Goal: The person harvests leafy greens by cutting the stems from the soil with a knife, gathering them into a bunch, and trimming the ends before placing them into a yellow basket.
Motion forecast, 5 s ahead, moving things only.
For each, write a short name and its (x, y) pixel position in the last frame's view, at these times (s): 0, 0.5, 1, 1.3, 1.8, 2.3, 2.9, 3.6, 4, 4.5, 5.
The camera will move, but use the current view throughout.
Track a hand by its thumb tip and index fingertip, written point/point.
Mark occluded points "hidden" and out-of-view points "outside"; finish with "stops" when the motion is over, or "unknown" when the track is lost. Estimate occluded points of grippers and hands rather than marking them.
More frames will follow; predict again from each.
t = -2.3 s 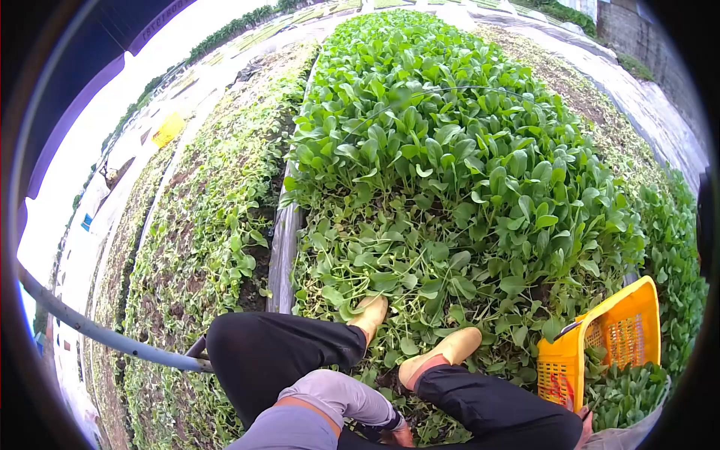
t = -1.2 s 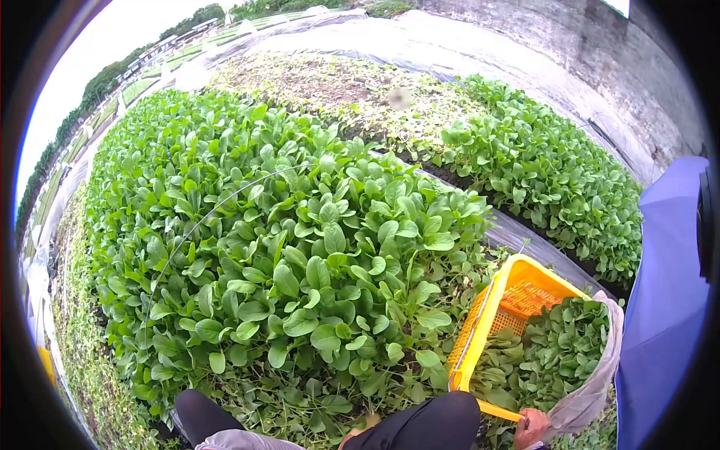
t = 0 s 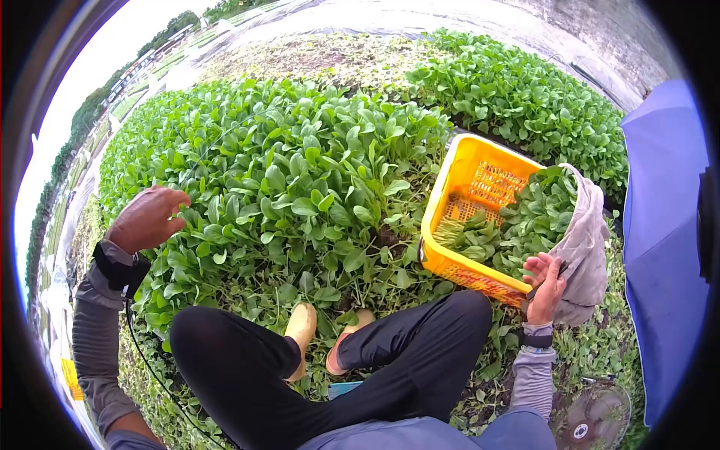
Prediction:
black-handled knife: (473, 302) (424, 325) (374, 245) (390, 247) (388, 213) (387, 219) (380, 216) (378, 209) (390, 235) (380, 241) (374, 250)
bunch of leafy greens: hidden hidden hidden hidden (368, 184) (377, 189) (371, 192) (366, 190) (384, 186) (359, 214) (367, 216)
left hand: (181, 221)/(183, 205) (383, 259)/(401, 252) (326, 234)/(352, 205) (344, 222)/(351, 212) (380, 201)/(382, 199) (386, 202)/(387, 200) (375, 205)/(376, 204) (368, 201)/(368, 197) (391, 195)/(392, 193) (361, 233)/(358, 222) (375, 230)/(373, 226)
right hand: (561, 259)/(541, 256) (407, 342)/(392, 342) (366, 261)/(362, 266) (387, 252)/(390, 244) (388, 222)/(391, 212) (386, 224)/(389, 217) (383, 224)/(383, 218) (374, 217)/(374, 218) (389, 243)/(393, 233) (382, 250)/(382, 239) (380, 259)/(377, 251)

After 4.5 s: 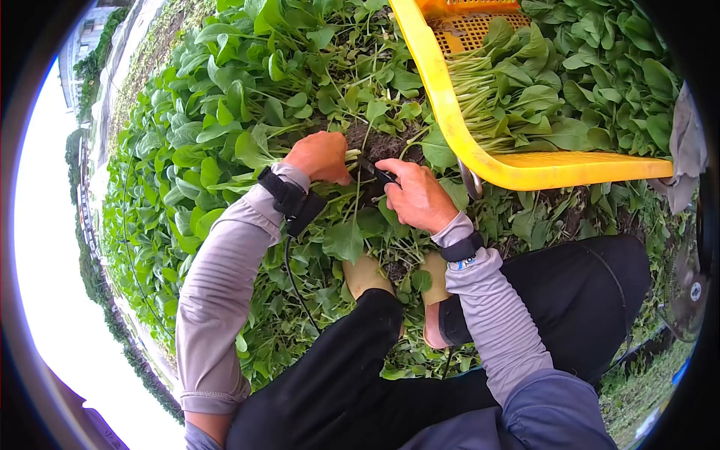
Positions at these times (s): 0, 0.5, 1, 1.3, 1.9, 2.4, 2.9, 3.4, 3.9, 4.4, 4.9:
black-handled knife: (379, 172) (380, 196) (385, 199) (389, 179) (327, 124) (333, 106) (352, 127) (373, 195) (371, 204) (344, 174) (384, 211)
bunch of leafy greens: (317, 155) (327, 165) (319, 188) (277, 153) (279, 126) (261, 121) (259, 158) (310, 190) (300, 189) (304, 208) (256, 222)
left hand: (344, 180)/(328, 165) (356, 175)/(349, 168) (337, 194)/(330, 189) (310, 153)/(313, 138) (300, 120)/(298, 119) (281, 122)/(282, 109) (297, 164)/(282, 148) (333, 191)/(329, 183) (314, 190)/(317, 183) (332, 220)/(320, 209) (286, 228)/(289, 210)
right hand: (392, 186)/(380, 165) (401, 206)/(385, 190) (401, 209)/(388, 195) (401, 185)/(391, 165) (334, 133)/(333, 123) (333, 137)/(333, 134) (361, 150)/(364, 131) (389, 204)/(381, 189) (388, 210)/(380, 197) (344, 203)/(345, 207) (408, 221)/(386, 208)

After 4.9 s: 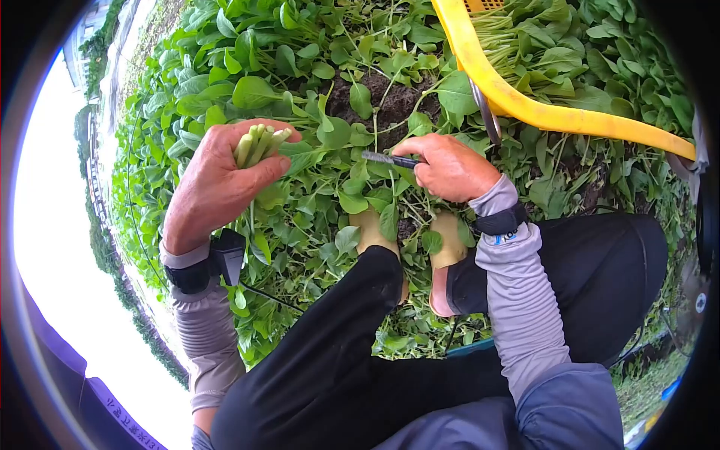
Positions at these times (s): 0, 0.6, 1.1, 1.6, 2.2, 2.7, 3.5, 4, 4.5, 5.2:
black-handled knife: (395, 160) (344, 151) (371, 177) (365, 178) (386, 184) (364, 171) (335, 137) (331, 143) (352, 168) (314, 110)
bunch of leafy greens: (254, 157) (294, 165) (297, 160) (309, 182) (300, 175) (263, 158) (279, 133) (277, 141) (259, 131) (242, 157)
left hand: (286, 164)/(291, 146) (307, 171)/(316, 165) (309, 158)/(310, 154) (329, 181)/(327, 179) (318, 179)/(314, 177) (288, 140)/(289, 142) (291, 134)/(293, 131) (286, 145)/(290, 139) (271, 136)/(270, 124) (262, 156)/(263, 114)
right hand: (421, 171)/(397, 156) (366, 163)/(345, 144) (387, 188)/(382, 182) (379, 193)/(372, 180) (404, 190)/(388, 176) (370, 195)/(370, 167) (342, 151)/(335, 133) (341, 156)/(334, 137) (371, 185)/(359, 160) (298, 142)/(302, 131)

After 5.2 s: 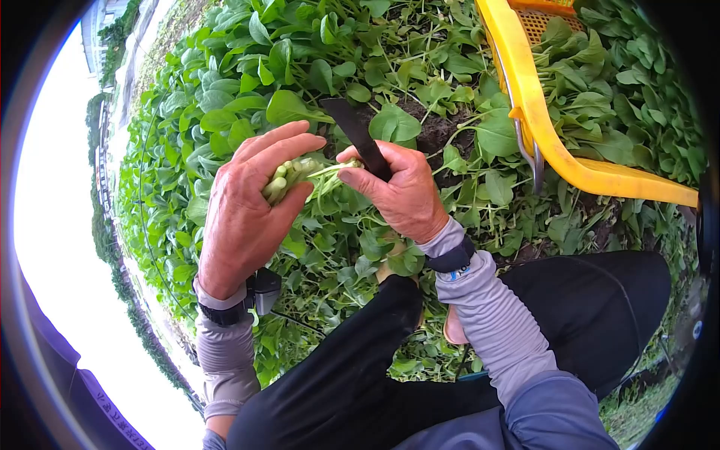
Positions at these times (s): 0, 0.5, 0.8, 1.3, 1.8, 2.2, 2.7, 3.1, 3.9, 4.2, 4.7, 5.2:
black-handled knife: (360, 139) (412, 140) (411, 231) (365, 188) (381, 214) (345, 190) (356, 172) (359, 195) (342, 166) (357, 153) (364, 129) (377, 133)
bunch of leafy greens: (283, 183) (261, 186) (268, 183) (303, 176) (297, 171) (306, 182) (303, 188) (281, 168) (294, 167) (296, 178) (302, 131) (283, 187)
left hand: (304, 184)/(310, 140) (297, 187)/(299, 159) (286, 195)/(280, 172) (317, 178)/(318, 172) (312, 174)/(309, 168) (313, 188)/(314, 180) (325, 201)/(324, 188) (298, 176)/(292, 170) (310, 176)/(304, 169) (310, 184)/(307, 165) (312, 135)/(310, 127) (300, 200)/(302, 169)
right hand: (342, 172)/(345, 160) (413, 175)/(420, 151) (428, 239)/(404, 217) (375, 214)/(369, 189) (393, 229)/(383, 208) (354, 207)/(349, 195) (347, 200)/(345, 196) (369, 213)/(363, 189) (340, 187)/(342, 181) (347, 179)/(350, 167) (358, 161)/(358, 135) (343, 165)/(345, 159)

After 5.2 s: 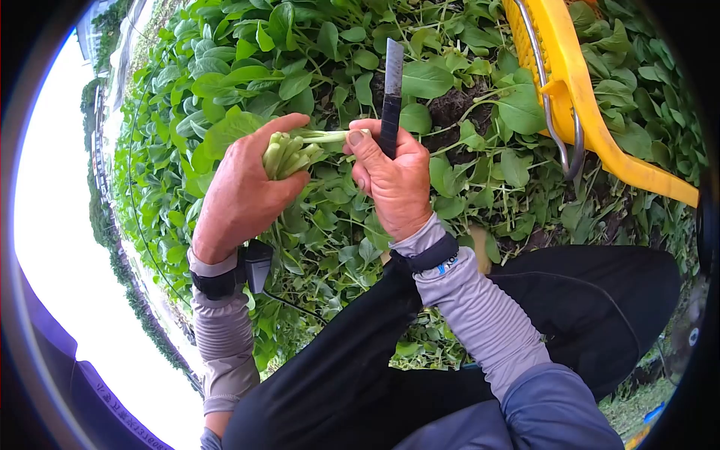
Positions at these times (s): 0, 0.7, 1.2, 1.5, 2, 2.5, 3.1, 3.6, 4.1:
black-handled knife: (391, 99) (349, 175) (322, 142) (341, 138) (378, 138) (335, 175) (318, 156) (355, 227) (329, 194)
bunch of leafy greens: (281, 157) (296, 187) (276, 144) (269, 158) (284, 202) (282, 186) (279, 199) (277, 222) (271, 221)
left hand: (302, 173)/(304, 138) (313, 197)/(309, 181) (280, 153)/(277, 143) (284, 174)/(283, 155) (291, 218)/(300, 173) (291, 191)/(289, 183) (289, 210)/(287, 187) (282, 234)/(282, 199) (275, 231)/(276, 214)
right hand: (353, 133)/(354, 128) (349, 193)/(351, 185) (330, 164)/(328, 153) (322, 171)/(321, 155) (318, 194)/(317, 187) (355, 202)/(343, 175) (309, 185)/(310, 184) (369, 248)/(362, 231) (342, 213)/(336, 199)

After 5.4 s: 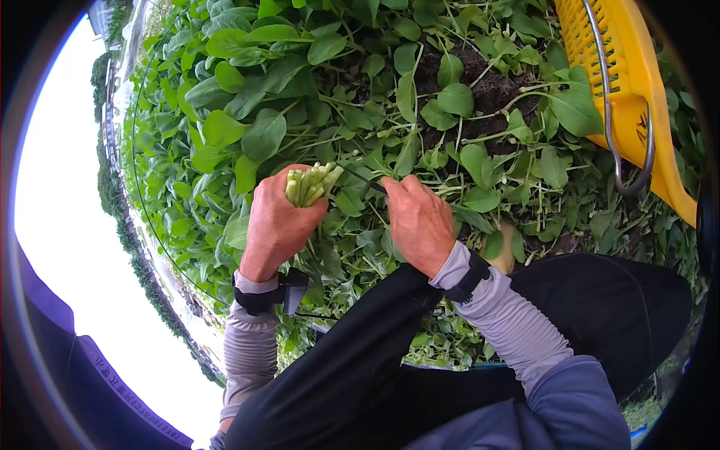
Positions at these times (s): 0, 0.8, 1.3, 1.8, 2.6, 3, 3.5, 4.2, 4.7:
black-handled knife: (369, 182) (378, 164) (384, 153) (398, 142) (365, 54) (376, 63) (425, 52) (408, 103) (371, 124)
bunch of leafy greens: (304, 191) (290, 182) (296, 218) (325, 205) (283, 60) (267, 76) (273, 171) (330, 154) (281, 142)
left hand: (321, 198)/(316, 181) (295, 187)/(293, 170) (309, 232)/(306, 202) (348, 211)/(346, 181) (283, 68)/(287, 53) (269, 88)/(274, 64) (274, 191)/(284, 113) (349, 167)/(349, 137) (286, 159)/(283, 136)
right hand: (394, 201)/(392, 180) (349, 169)/(344, 143) (357, 187)/(358, 179) (359, 178)/(360, 180) (369, 74)/(371, 55) (355, 57)/(353, 55) (372, 80)/(380, 61) (366, 148)/(372, 125) (380, 145)/(379, 133)

